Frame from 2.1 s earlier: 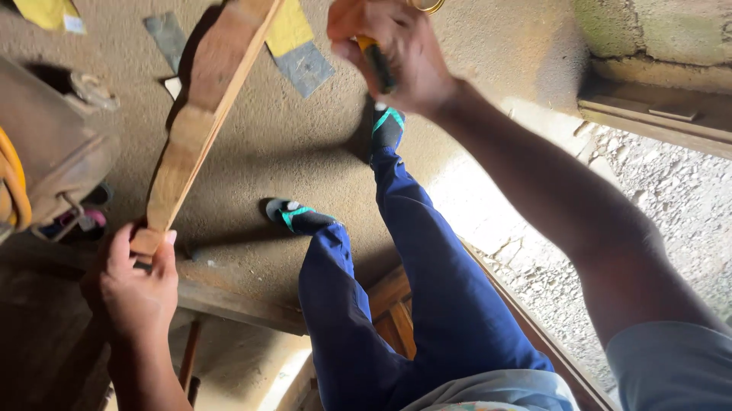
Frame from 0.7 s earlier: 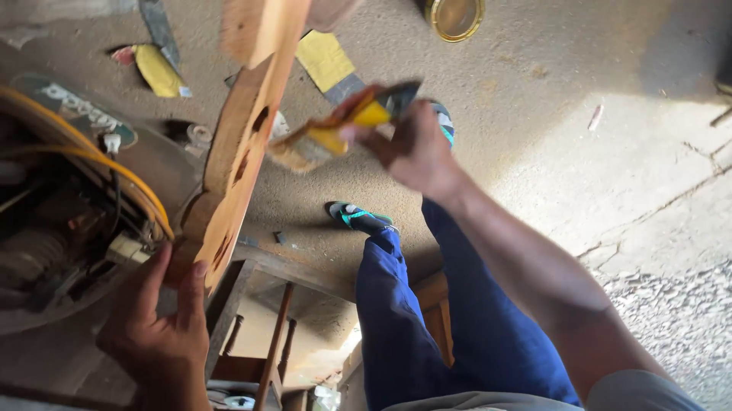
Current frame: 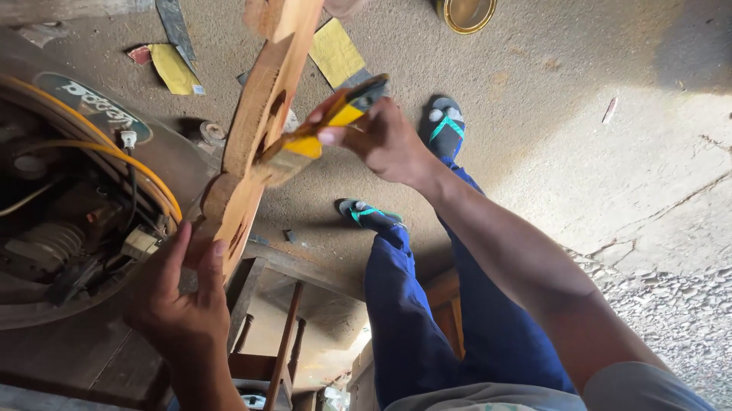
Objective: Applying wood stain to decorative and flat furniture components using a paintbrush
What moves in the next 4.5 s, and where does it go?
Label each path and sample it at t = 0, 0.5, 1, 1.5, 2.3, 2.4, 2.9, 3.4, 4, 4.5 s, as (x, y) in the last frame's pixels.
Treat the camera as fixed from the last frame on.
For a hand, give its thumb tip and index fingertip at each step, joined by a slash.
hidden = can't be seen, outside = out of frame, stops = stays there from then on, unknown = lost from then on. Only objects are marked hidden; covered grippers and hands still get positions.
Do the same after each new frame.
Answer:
long carved wooden panel: (261, 126) (256, 188) (274, 182) (276, 179) (279, 177) (284, 149) (287, 117) (230, 84) (214, 66) (284, 72)
yellow-handled paintbrush: (318, 131) (404, 196) (416, 214) (319, 166) (355, 152) (403, 159) (499, 180) (380, 30) outside outside
left hand: (217, 240)/(189, 226) (225, 235)/(192, 213) (195, 192)/(177, 166) (199, 182)/(181, 160) (211, 183)/(192, 164) (211, 191)/(188, 171) (187, 267)/(161, 247) (164, 255)/(142, 236) (166, 253)/(137, 238) (235, 287)/(209, 284)
right hand: (323, 128)/(320, 115) (414, 190)/(416, 184) (432, 216)/(434, 211) (342, 162)/(332, 155) (355, 148)/(354, 138) (413, 152)/(412, 142) (510, 178)/(510, 172) (412, 38)/(393, 29) outside outside

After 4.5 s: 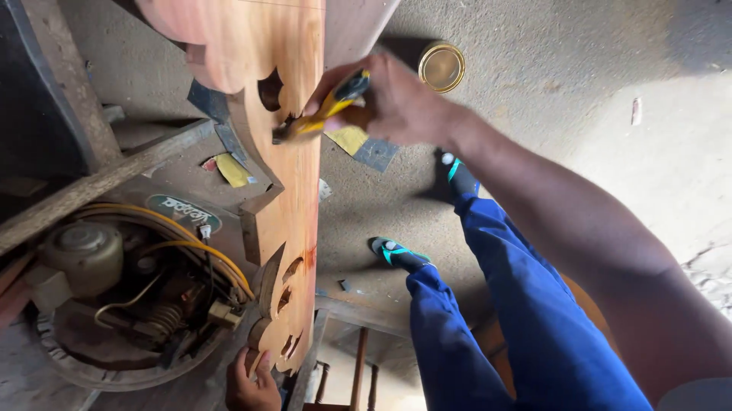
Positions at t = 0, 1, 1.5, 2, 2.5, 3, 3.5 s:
long carved wooden panel: (286, 171) (259, 130) (273, 144) (276, 191) (277, 195) (287, 206) (267, 192)
yellow-handled paintbrush: (320, 112) (321, 112) (311, 109) (304, 111) (294, 146) (307, 177) (347, 152)
left hand: (267, 350)/(248, 349) (241, 348)/(227, 355) (246, 341)/(228, 344) (255, 331)/(233, 339) (258, 323)/(238, 332) (267, 322)/(244, 331) (264, 305)/(227, 303)
right hand: (329, 119)/(317, 107) (332, 119)/(325, 105) (336, 136)/(313, 119) (306, 114)/(303, 111) (298, 183)/(307, 192) (301, 184)/(306, 177) (349, 155)/(351, 142)

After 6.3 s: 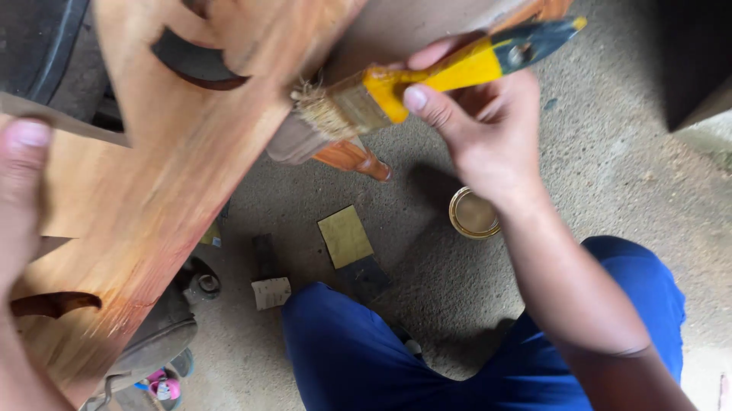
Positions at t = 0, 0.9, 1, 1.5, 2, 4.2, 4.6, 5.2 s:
long carved wooden panel: (172, 160) (155, 154) (158, 170) (154, 162) (47, 218) (188, 131) (182, 144) (184, 172)
yellow-handled paintbrush: (423, 82) (379, 213) (274, 236) (167, 173) (539, 197) hidden hidden outside
left hand: (36, 128)/(18, 119) (106, 116)/(40, 105) (110, 121)/(38, 101) (121, 128)/(31, 95) (211, 299)/(207, 257) (60, 105)/(65, 163) (133, 105)/(73, 124) (153, 139)/(89, 185)
right hand: (405, 93)/(416, 63) (377, 234)/(369, 206) (266, 267)/(267, 244) (150, 173)/(164, 160) (531, 203)/(537, 187) unknown

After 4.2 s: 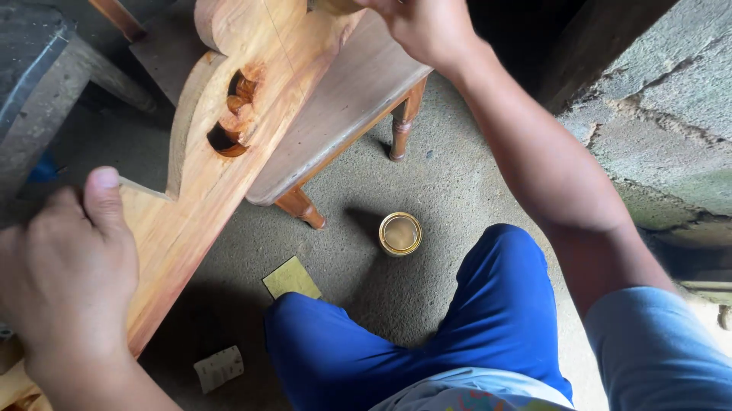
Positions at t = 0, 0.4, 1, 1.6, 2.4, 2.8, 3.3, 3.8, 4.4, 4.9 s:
long carved wooden panel: (200, 183) (195, 192) (198, 213) (200, 218) (224, 178) (248, 67) (276, 13) (273, 28) (256, 60) (245, 112)
yellow-handled paintbrush: hidden hidden (322, 73) (354, 87) outside outside outside outside (546, 100) (389, 30)
left hand: (102, 170)/(83, 221) (156, 168)/(91, 189) (169, 192)/(101, 239) (156, 242)/(82, 302) (154, 264)/(89, 310) (106, 144)/(79, 137) (244, 20)/outside outside (195, 10)/(181, 15) (191, 62)/(187, 60)

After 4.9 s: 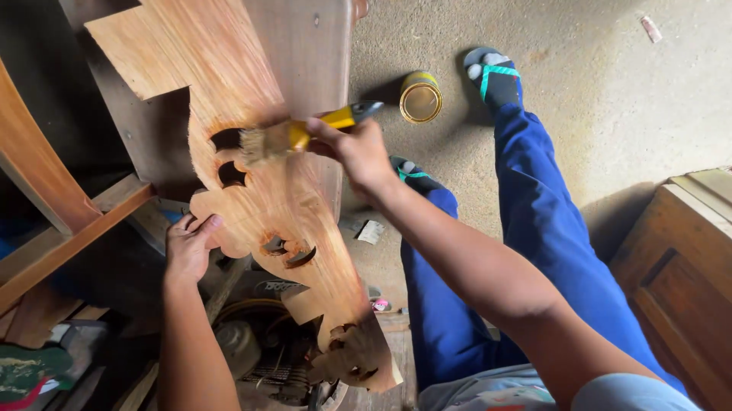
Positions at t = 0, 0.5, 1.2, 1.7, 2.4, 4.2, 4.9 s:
long carved wooden panel: (269, 200) (269, 196) (272, 216) (278, 198) (29, 309) hidden hidden
yellow-handled paintbrush: (307, 130) (251, 126) (253, 172) (525, 142) outside hidden hidden
left hand: (222, 215)/(211, 206) (229, 218)/(218, 212) (233, 220)/(219, 209) (236, 224)/(224, 225) outside unknown
right hand: (302, 123)/(309, 123) (254, 109)/(264, 116) (252, 159)/(259, 159) (521, 147)/(527, 133) outside unknown

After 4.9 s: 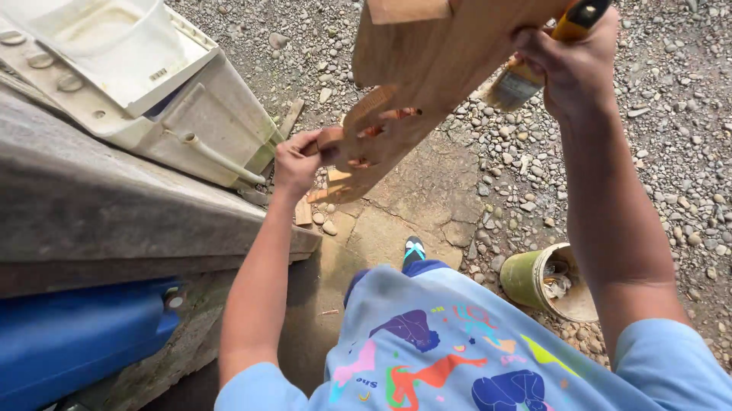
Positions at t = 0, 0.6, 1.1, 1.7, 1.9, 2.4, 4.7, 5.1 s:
long carved wooden panel: (412, 80) outside outside outside outside (171, 4) hidden outside
yellow-handled paintbrush: (543, 51) outside outside (274, 25) (314, 50) (477, 46) (285, 41) (305, 19)
left hand: (331, 149)/(331, 133) (302, 53)/(296, 38) (280, 49)/(279, 43) outside outside (148, 25)/(102, 6) unknown
right hand: (513, 33)/(535, 28) outside outside (272, 23)/(272, 9) (320, 55)/(308, 39) (472, 47)/(481, 46) (295, 45)/(288, 41) (299, 18)/(304, 22)

